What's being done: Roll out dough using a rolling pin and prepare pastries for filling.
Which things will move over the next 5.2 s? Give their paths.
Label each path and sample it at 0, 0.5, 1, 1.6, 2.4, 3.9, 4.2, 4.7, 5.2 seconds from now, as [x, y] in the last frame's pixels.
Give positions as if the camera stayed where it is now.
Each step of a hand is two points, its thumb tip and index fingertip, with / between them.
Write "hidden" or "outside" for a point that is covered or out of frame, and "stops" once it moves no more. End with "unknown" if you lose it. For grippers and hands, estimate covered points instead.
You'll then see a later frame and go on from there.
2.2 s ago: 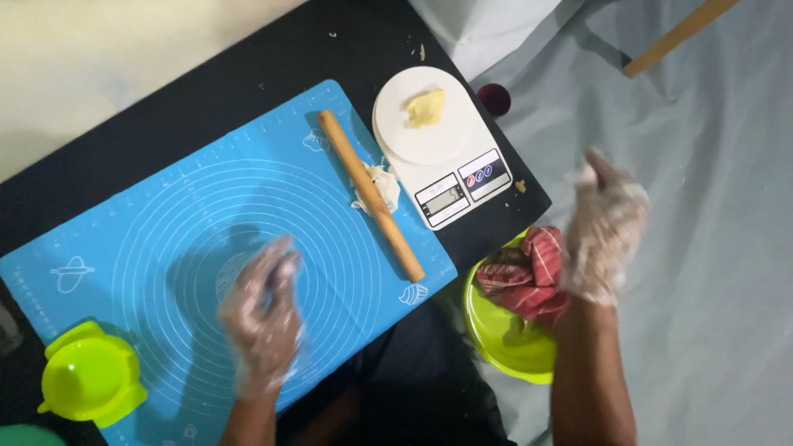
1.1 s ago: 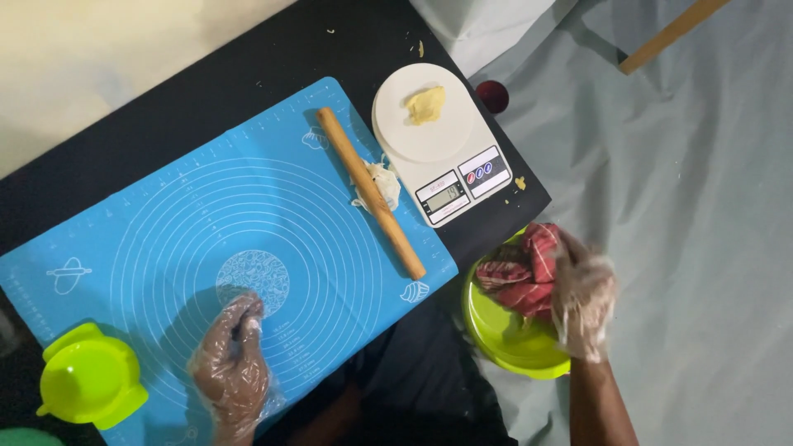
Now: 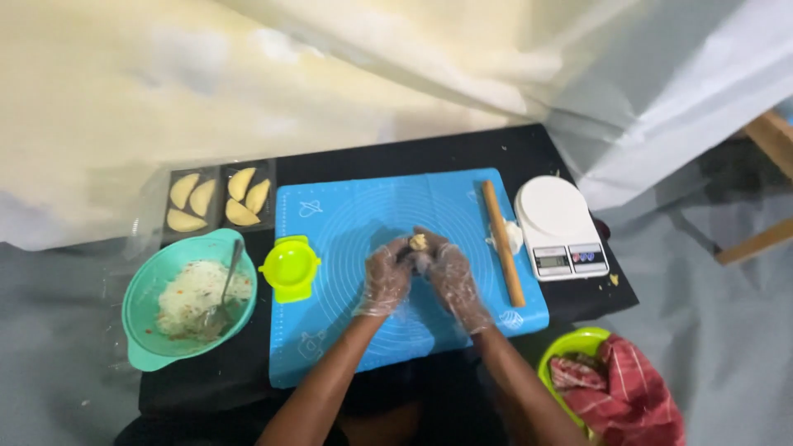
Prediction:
pale yellow dough piece: [419, 242] [404, 241] [391, 240] [392, 237] [394, 233] [386, 239] stops
left hand: [419, 247]/[418, 237] [389, 238]/[385, 220] [384, 236]/[390, 243] [381, 233]/[382, 234] [388, 239]/[396, 233] [404, 234]/[400, 224] [391, 234]/[392, 237] [393, 233]/[388, 232] [400, 235]/[390, 225]
right hand: [408, 254]/[407, 231] [379, 239]/[380, 228] [389, 242]/[386, 247] [388, 237]/[393, 226] [392, 239]/[398, 238] [387, 231]/[393, 235] [387, 231]/[393, 234] [389, 237]/[397, 237] [394, 242]/[403, 240]

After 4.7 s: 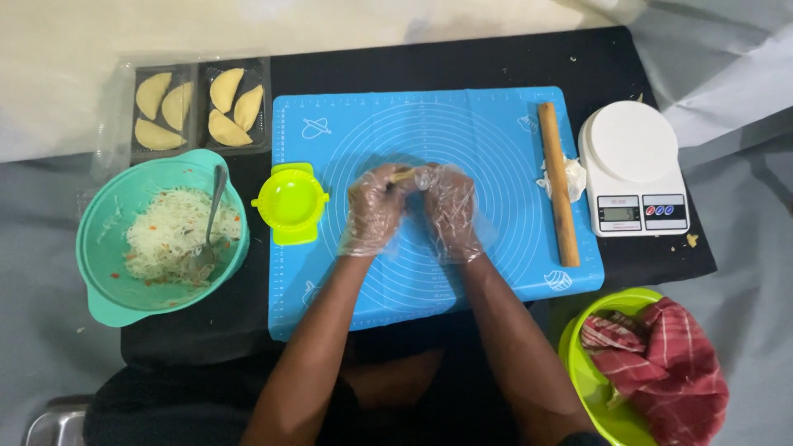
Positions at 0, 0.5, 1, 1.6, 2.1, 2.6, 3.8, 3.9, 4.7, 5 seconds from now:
pale yellow dough piece: [403, 176] [406, 176] [422, 173] [417, 172] [420, 175] [416, 171] [407, 176] [408, 181] [408, 175] [403, 174]
left hand: [421, 170]/[413, 167] [431, 173]/[418, 158] [401, 178]/[410, 181] [421, 160]/[427, 179] [418, 168]/[422, 183] [411, 163]/[413, 167] [400, 175]/[405, 170] [400, 169]/[405, 162] [428, 179]/[417, 163] [403, 168]/[398, 178]
right hand: [412, 173]/[420, 173] [417, 179]/[427, 177] [393, 178]/[401, 156] [401, 175]/[403, 157] [408, 170]/[405, 156] [409, 176]/[414, 147] [388, 195]/[390, 180] [389, 192]/[391, 179] [396, 183]/[399, 168] [397, 178]/[399, 163]

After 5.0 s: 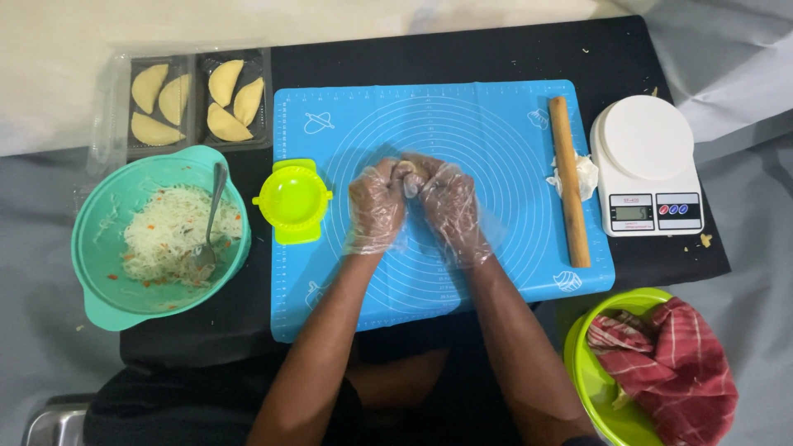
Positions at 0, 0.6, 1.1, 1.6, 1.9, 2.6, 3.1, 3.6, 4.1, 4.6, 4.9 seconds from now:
left hand: [408, 164]/[403, 174] [402, 160]/[402, 166] [421, 171]/[419, 167] [430, 173]/[429, 163] [411, 166]/[410, 182] [406, 159]/[413, 166] [422, 173]/[423, 151] [405, 164]/[411, 164] [413, 158]/[410, 154] [426, 173]/[422, 160] [428, 169]/[423, 165]
right hand: [402, 175]/[404, 159] [396, 183]/[397, 146] [409, 171]/[410, 137] [406, 172]/[409, 151] [399, 175]/[393, 155] [411, 173]/[411, 156] [413, 169]/[411, 157] [394, 183]/[389, 171] [396, 181]/[395, 159] [406, 183]/[408, 151] [402, 181]/[403, 157]

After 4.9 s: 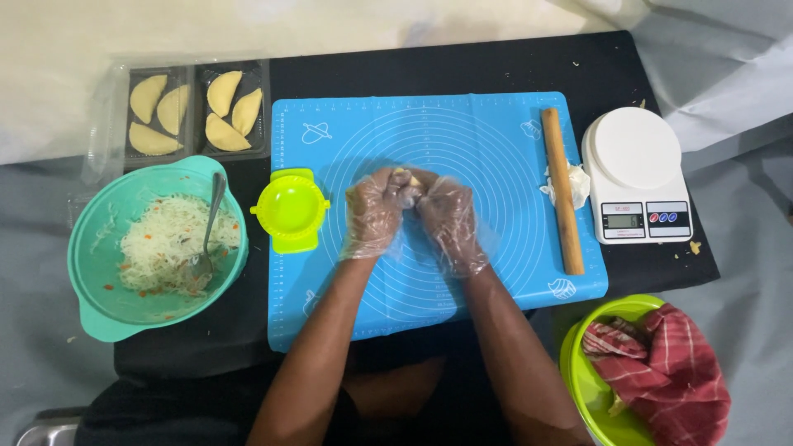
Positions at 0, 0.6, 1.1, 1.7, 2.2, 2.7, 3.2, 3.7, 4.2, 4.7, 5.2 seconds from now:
left hand: [425, 178]/[421, 174] [407, 169]/[405, 181] [415, 180]/[417, 176] [416, 179]/[415, 182] [440, 187]/[424, 171] [401, 177]/[405, 196] [412, 180]/[414, 194] [415, 178]/[421, 187] [420, 174]/[417, 170] [393, 174]/[399, 172] [392, 167]/[396, 165]
right hand: [400, 190]/[400, 166] [414, 190]/[404, 161] [415, 181]/[415, 171] [428, 183]/[431, 184] [411, 184]/[412, 164] [417, 183]/[413, 172] [421, 178]/[413, 175] [411, 178]/[417, 159] [425, 178]/[418, 171] [417, 184]/[413, 173] [410, 172]/[409, 168]

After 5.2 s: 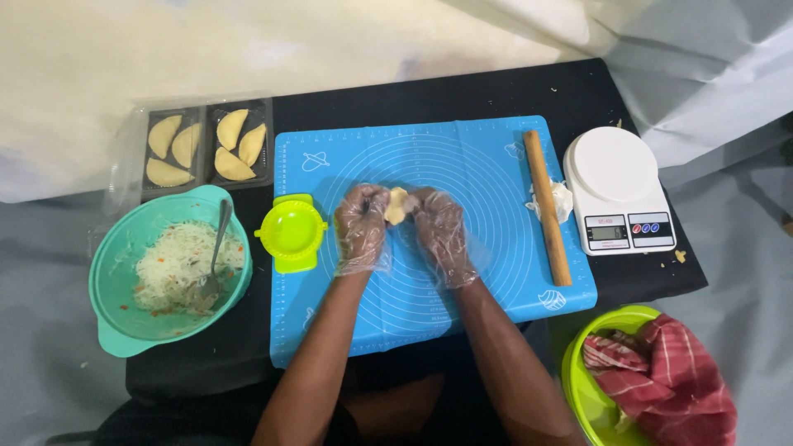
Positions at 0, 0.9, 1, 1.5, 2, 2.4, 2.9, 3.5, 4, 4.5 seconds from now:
pale yellow dough piece: [396, 204] [405, 206] [399, 203] [395, 208] [404, 202] [416, 208] [422, 212] [446, 277] [431, 291] [433, 305]
left hand: [384, 187]/[387, 185] [395, 195]/[397, 193] [387, 190]/[391, 190] [388, 190]/[389, 192] [404, 192]/[387, 173] [415, 208]/[407, 186] [420, 192]/[426, 187] [442, 275]/[442, 284] [421, 281]/[421, 298] [444, 277]/[437, 273]
right hand: [399, 191]/[399, 187] [406, 207]/[396, 198] [411, 199]/[403, 184] [401, 195]/[394, 190] [407, 191]/[405, 179] [437, 188]/[422, 185] [422, 216]/[422, 191] [445, 269]/[443, 257] [434, 284]/[425, 257] [431, 283]/[421, 271]

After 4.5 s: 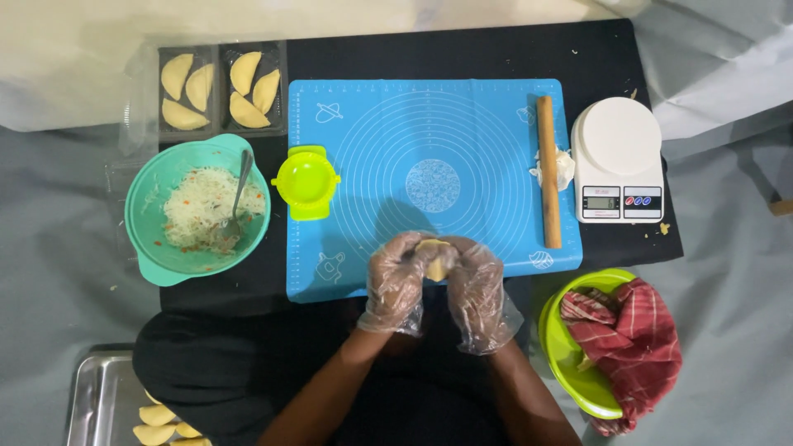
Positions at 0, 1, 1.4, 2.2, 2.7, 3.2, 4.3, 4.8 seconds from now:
pale yellow dough piece: [434, 259] [436, 182] [438, 186] [434, 180] stops
wooden rolling pin: [549, 172] [549, 172] [551, 169] [473, 198] [475, 199] [470, 193] [477, 176] [476, 167]
left hand: [449, 237]/[442, 234] [446, 171]/[434, 176] [425, 188]/[438, 159] [415, 153]/[427, 112] [433, 151]/[430, 115] [426, 168]/[398, 118] [427, 184]/[397, 126] [427, 187]/[406, 129]
right hand: [437, 243]/[428, 231] [437, 179]/[440, 176] [508, 174]/[520, 160] [486, 220]/[493, 216] [443, 188]/[452, 154] [426, 175]/[441, 113] [454, 125]/[455, 83] [458, 108]/[461, 69]

